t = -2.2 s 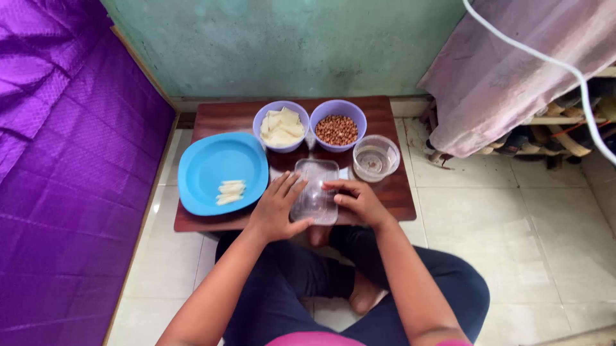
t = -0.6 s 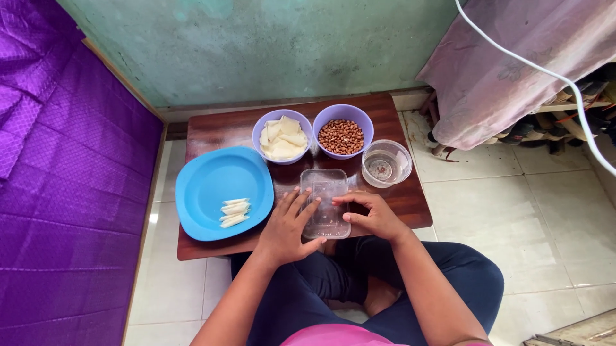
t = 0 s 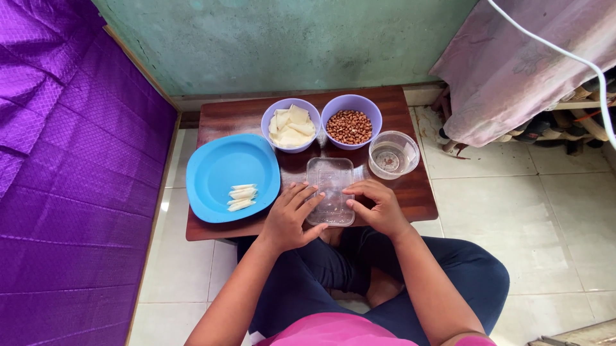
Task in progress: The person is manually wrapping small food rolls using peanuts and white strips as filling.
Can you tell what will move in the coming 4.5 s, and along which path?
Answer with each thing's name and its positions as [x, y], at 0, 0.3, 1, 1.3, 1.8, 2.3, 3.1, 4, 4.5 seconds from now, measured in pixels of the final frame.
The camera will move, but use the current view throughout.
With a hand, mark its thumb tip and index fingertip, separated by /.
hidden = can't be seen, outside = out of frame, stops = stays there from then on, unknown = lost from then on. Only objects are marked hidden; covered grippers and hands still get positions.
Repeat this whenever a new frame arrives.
thin white square pastry wrapper: hidden hidden hidden hidden hidden [297, 139] [302, 159] [310, 173] [325, 181]
left hand: [328, 225]/[325, 193] [324, 217]/[321, 197] [305, 194]/[299, 178] [294, 175]/[286, 155] [299, 171]/[293, 143] [298, 157]/[295, 141] [299, 168]/[297, 165] [314, 176]/[301, 163] [327, 184]/[325, 169]
right hand: [346, 203]/[345, 194] [346, 199]/[346, 197] [321, 179]/[319, 174] [296, 159]/[298, 146] [299, 161]/[296, 145] [300, 159]/[297, 143] [307, 161]/[309, 142] [321, 172]/[304, 164] [334, 187]/[330, 178]

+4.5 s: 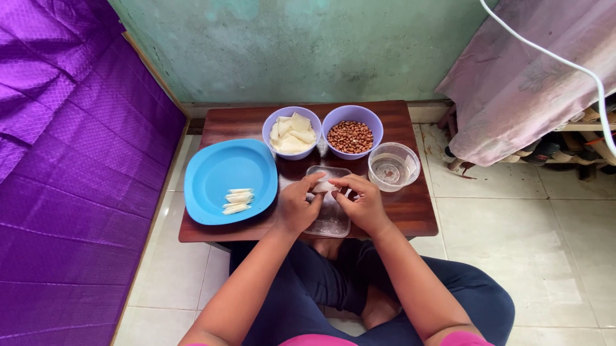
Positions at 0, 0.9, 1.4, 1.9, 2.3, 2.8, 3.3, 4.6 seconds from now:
thin white square pastry wrapper: [324, 186] [330, 192] [329, 191] [328, 191] [328, 191] [332, 188] [336, 190] [339, 195]
left hand: [326, 190]/[325, 175] [320, 192]/[323, 191] [320, 191]/[321, 190] [321, 192]/[322, 189] [320, 192]/[324, 185] [314, 192]/[327, 186] [330, 195]/[330, 187] [334, 203]/[333, 195]
right hand: [333, 193]/[329, 183] [341, 187]/[338, 191] [336, 192]/[336, 191] [339, 190]/[336, 193] [338, 191]/[334, 191] [341, 190]/[338, 189] [341, 193]/[340, 186] [342, 199]/[345, 183]

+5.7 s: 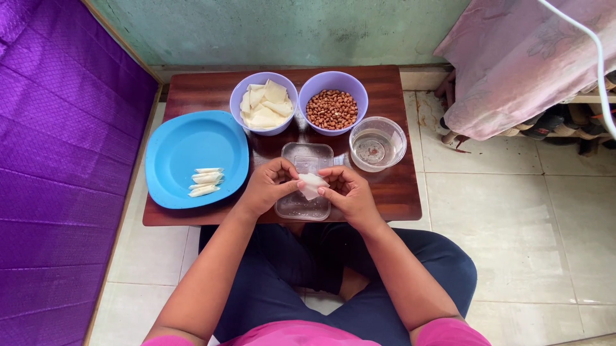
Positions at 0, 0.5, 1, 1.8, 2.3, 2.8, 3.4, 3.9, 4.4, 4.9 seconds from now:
left hand: [303, 185]/[296, 177] [300, 182]/[293, 174] [302, 185]/[300, 167] [301, 181]/[304, 166] stops

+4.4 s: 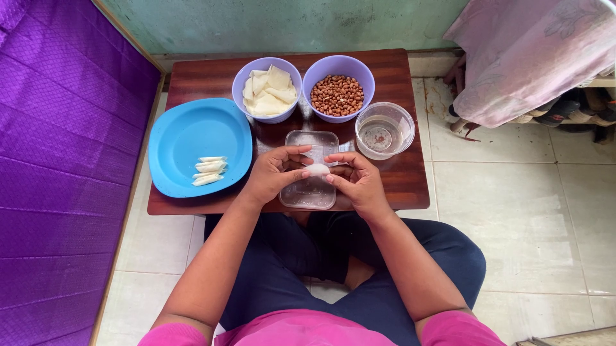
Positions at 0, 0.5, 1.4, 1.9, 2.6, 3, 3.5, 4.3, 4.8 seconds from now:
left hand: [311, 177]/[309, 147] [310, 178]/[308, 151] [309, 175]/[307, 147] [311, 181]/[311, 159] stops

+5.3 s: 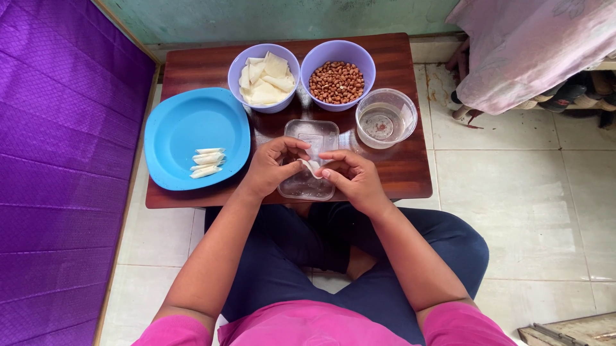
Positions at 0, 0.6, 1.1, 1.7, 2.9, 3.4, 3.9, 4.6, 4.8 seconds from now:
left hand: [307, 168]/[309, 147] [304, 169]/[304, 156] [298, 167]/[307, 160] [307, 164]/[313, 150] [319, 194]/[312, 152] [319, 192]/[311, 152] [320, 194]/[310, 145] [321, 194]/[311, 151] [319, 191]/[313, 155]
right hand: [324, 173]/[320, 154] [326, 172]/[320, 154] [321, 173]/[317, 168] [320, 170]/[315, 160] [316, 178]/[318, 139] [316, 179]/[317, 149] [317, 183]/[320, 139] [315, 186]/[316, 148] [317, 186]/[316, 158]

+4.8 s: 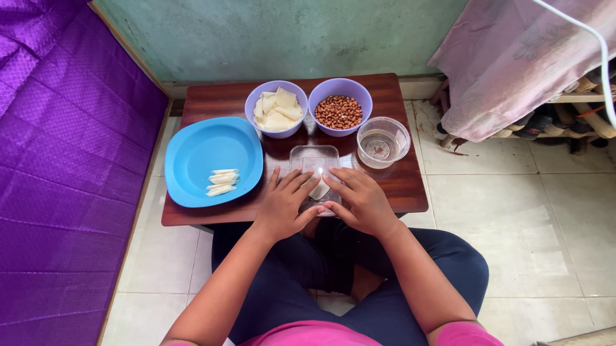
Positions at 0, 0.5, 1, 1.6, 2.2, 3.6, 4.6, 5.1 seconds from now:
left hand: [325, 210]/[319, 178] [319, 119]/[325, 117] [329, 121]/[326, 122] [326, 116]/[326, 120] [331, 115]/[330, 112] [326, 200]/[325, 180] [323, 204]/[324, 184] [327, 206]/[325, 182]
right hand: [325, 204]/[323, 179] [343, 115]/[343, 118] [342, 115]/[343, 120] [341, 109]/[339, 116] [338, 108]/[335, 105] [328, 179]/[325, 171] [324, 190]/[324, 181] [326, 187]/[325, 179]

